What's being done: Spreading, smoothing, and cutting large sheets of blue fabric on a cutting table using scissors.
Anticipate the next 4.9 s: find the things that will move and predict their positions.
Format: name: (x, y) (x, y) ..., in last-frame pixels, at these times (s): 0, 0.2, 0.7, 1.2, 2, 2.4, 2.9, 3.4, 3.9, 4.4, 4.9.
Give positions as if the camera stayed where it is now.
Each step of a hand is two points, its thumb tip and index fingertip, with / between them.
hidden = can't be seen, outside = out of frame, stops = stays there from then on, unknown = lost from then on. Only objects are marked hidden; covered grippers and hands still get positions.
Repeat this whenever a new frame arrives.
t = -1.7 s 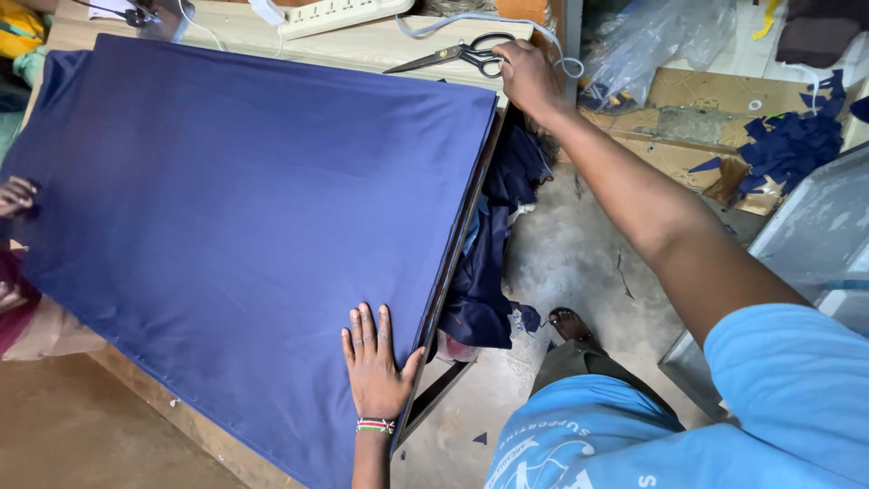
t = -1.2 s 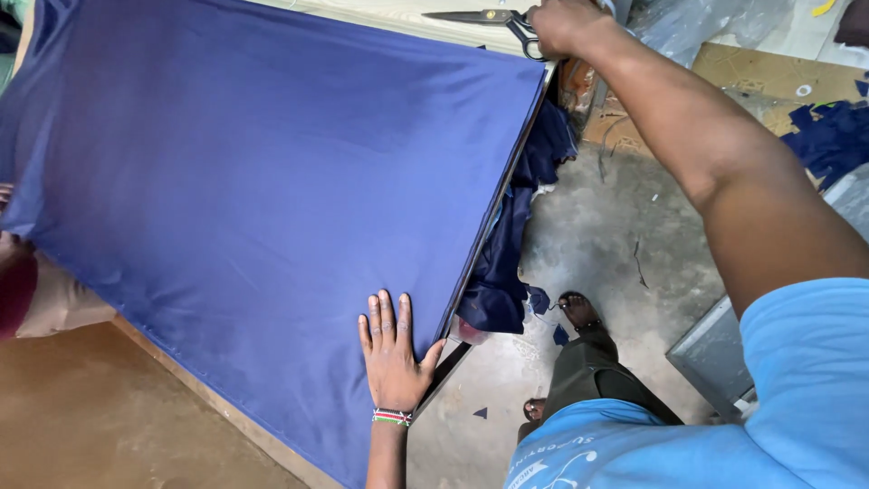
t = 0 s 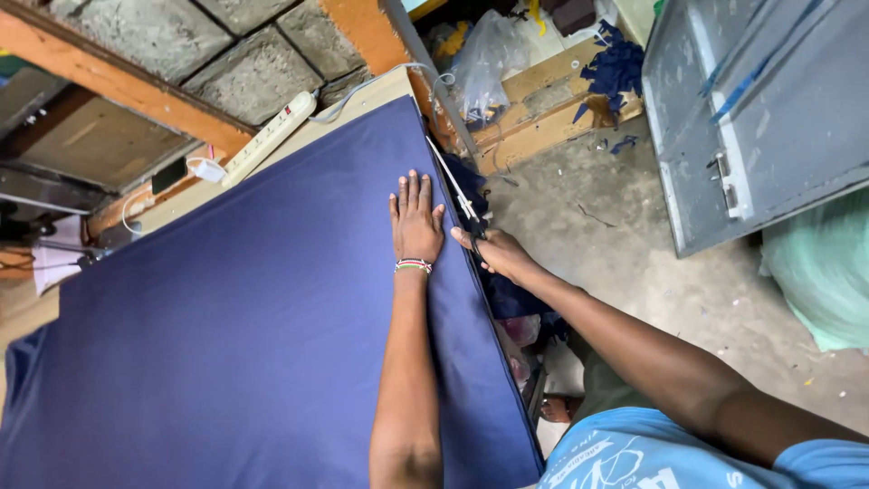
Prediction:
black-handled tailor's scissors: (466, 208) (459, 188) (442, 173) (438, 159) (433, 162) (438, 165) (436, 152) (429, 138) (430, 130) (429, 127) (426, 122)
right hand: (459, 234)/(466, 248) (447, 221)/(458, 234) (441, 209)/(451, 222) (434, 199)/(446, 214) (436, 202)/(448, 224) (436, 205)/(443, 221) (436, 191)/(439, 203) (429, 172)/(435, 189) (425, 170)/(429, 188) (430, 169)/(431, 180) (427, 167)/(426, 176)

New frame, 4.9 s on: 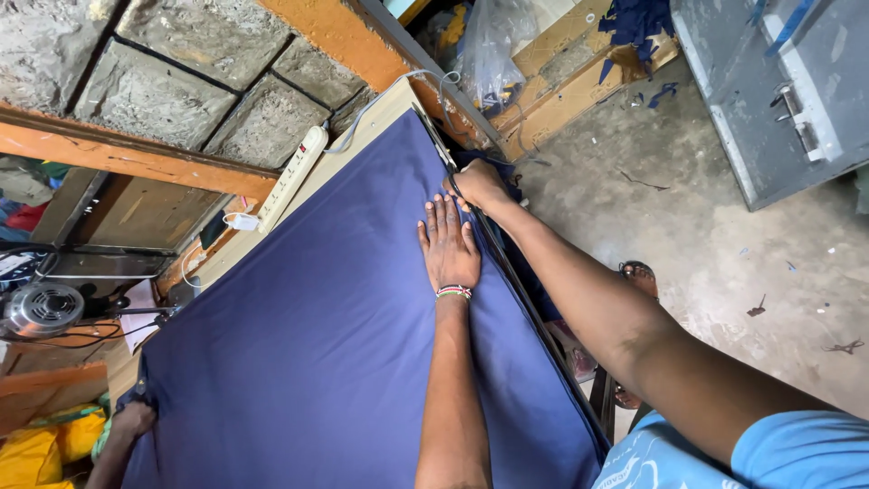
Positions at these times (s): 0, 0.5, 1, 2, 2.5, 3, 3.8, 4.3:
black-handled tailor's scissors: (443, 155) (568, 239) (742, 322) (366, 89) (375, 131) hidden hidden hidden
left hand: (469, 224)/(450, 198) (472, 218)/(453, 192) (491, 214)/(457, 189) (517, 234)/(487, 198) (521, 217)/(481, 202) (586, 397)/(546, 388) outside outside
right hand: (454, 186)/(455, 195) (574, 264)/(593, 279) (727, 312)/(760, 343) (446, 106)/(433, 101) (502, 114)/(495, 111) (685, 309)/(672, 314) outside outside

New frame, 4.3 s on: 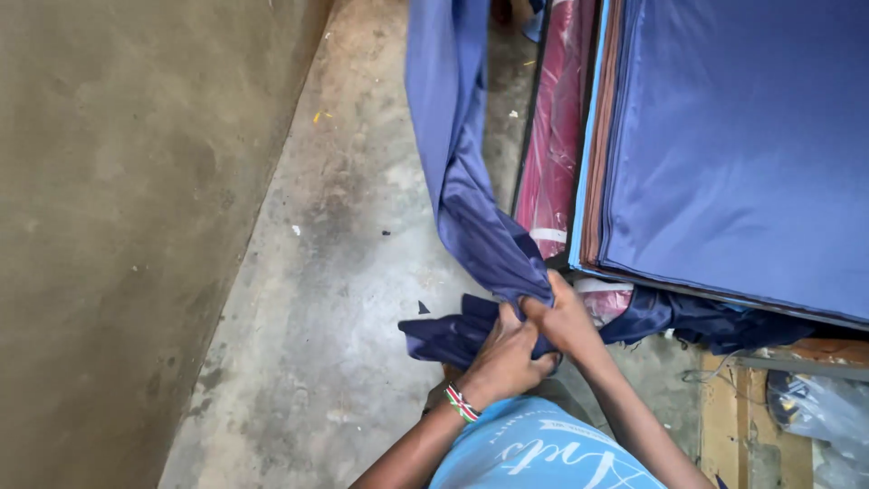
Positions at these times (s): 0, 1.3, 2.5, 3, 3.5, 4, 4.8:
large blue fabric sheet: (468, 204) (506, 211) (548, 140) (562, 163) (552, 241) (423, 225) (439, 189)
left hand: (554, 352)/(542, 317) (434, 238)/(439, 228) (527, 259)/(527, 253) (512, 329)/(527, 310) (196, 317)/(198, 288) outside (378, 323)/(381, 326)
right hand: (521, 299)/(525, 276) (615, 384)/(598, 373) (563, 296)/(567, 298) (576, 327)/(581, 328) (805, 334)/(798, 338) (803, 305)/(802, 323) (456, 352)/(462, 356)

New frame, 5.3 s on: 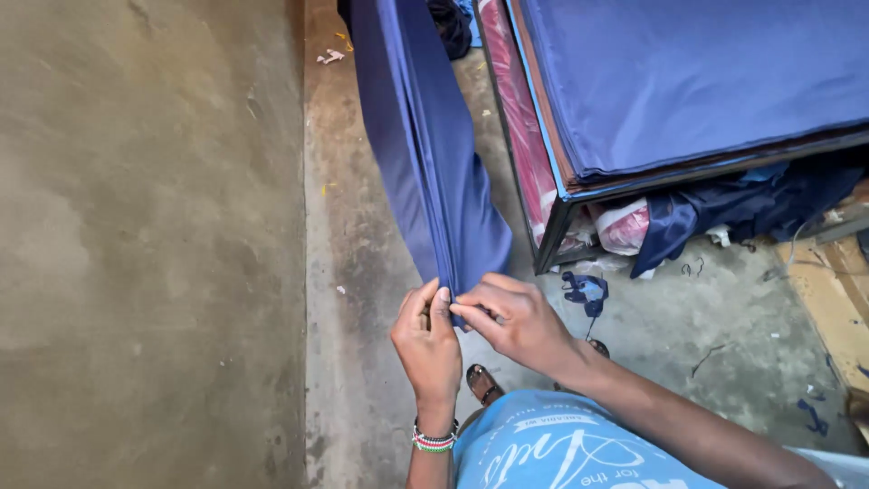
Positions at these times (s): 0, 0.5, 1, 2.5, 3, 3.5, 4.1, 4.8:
large blue fabric sheet: (428, 163) (449, 180) (451, 232) (301, 250) (217, 225) (300, 187) (583, 50) outside
left hand: (440, 290)/(445, 280) (439, 324)/(444, 329) (429, 351)/(439, 348) unknown
right hand: (457, 307)/(459, 307) (469, 340)/(461, 343) (457, 364)/(453, 362) (475, 297)/(485, 300) (442, 348)/(438, 348) (594, 278)/(590, 284) outside outside

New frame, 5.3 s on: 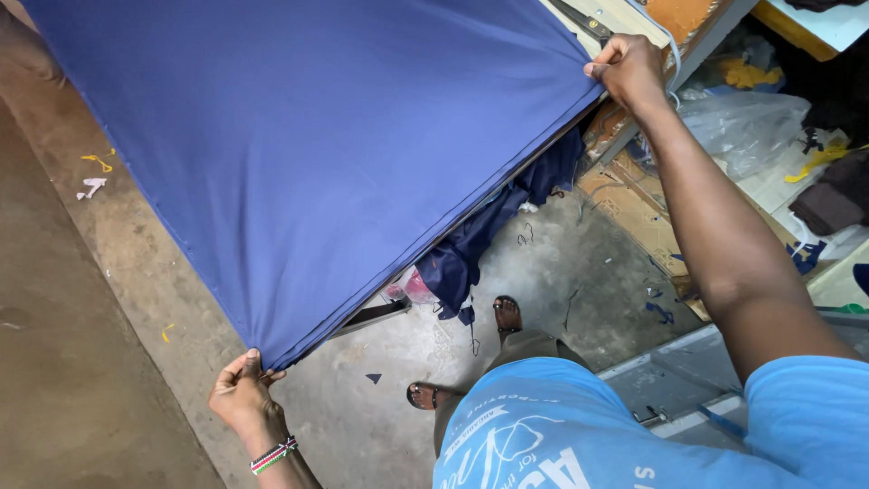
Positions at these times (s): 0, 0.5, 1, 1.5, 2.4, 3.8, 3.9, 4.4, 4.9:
large blue fabric sheet: (319, 129) (330, 145) (341, 141) (390, 129) (321, 131) (317, 73) (317, 91) (360, 123) (355, 143)
left hand: (252, 353)/(252, 356) (260, 352)/(260, 357) (369, 220)/(331, 199) (441, 208)/(414, 174) (250, 248)/(215, 233) (243, 254)/(210, 236) (245, 255)/(212, 237) (248, 253)/(214, 236) (249, 266)/(212, 264)
right hand: (585, 70)/(594, 68) (590, 72)/(601, 73) (592, 71)/(604, 69) (556, 50)/(548, 53) (534, 73)/(537, 40) (476, 14)/outside (511, 38)/(509, 4) (529, 43)/(530, 12) (528, 46)/(527, 13)

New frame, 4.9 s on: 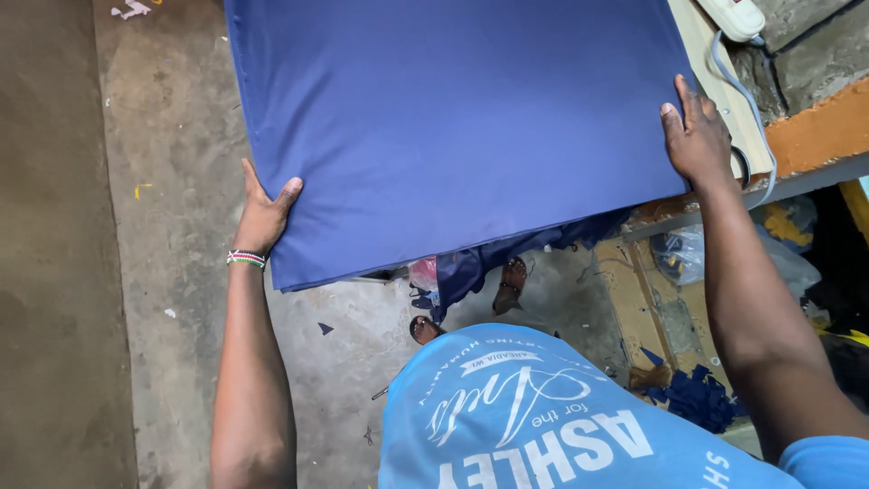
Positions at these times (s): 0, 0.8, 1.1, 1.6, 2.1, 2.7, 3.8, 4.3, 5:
large blue fabric sheet: (462, 109) (458, 72) (457, 59) (477, 13) (469, 9) (471, 25) (474, 16) (472, 28) (469, 43)
left hand: (295, 174)/(255, 152) (295, 185)/(288, 182) (289, 185)/(278, 189) (329, 179)/(275, 156) (322, 189)/(275, 163) (321, 203)/(276, 172) (329, 187)/(282, 161) (329, 182)/(281, 161) (335, 179)/(289, 164)
right hand: (669, 105)/(682, 74) (671, 110)/(682, 81) (671, 112)/(683, 81) (667, 93)/(682, 62) outside outside (645, 92)/(657, 58) (692, 177)/(700, 158) (589, 207)/(588, 188)

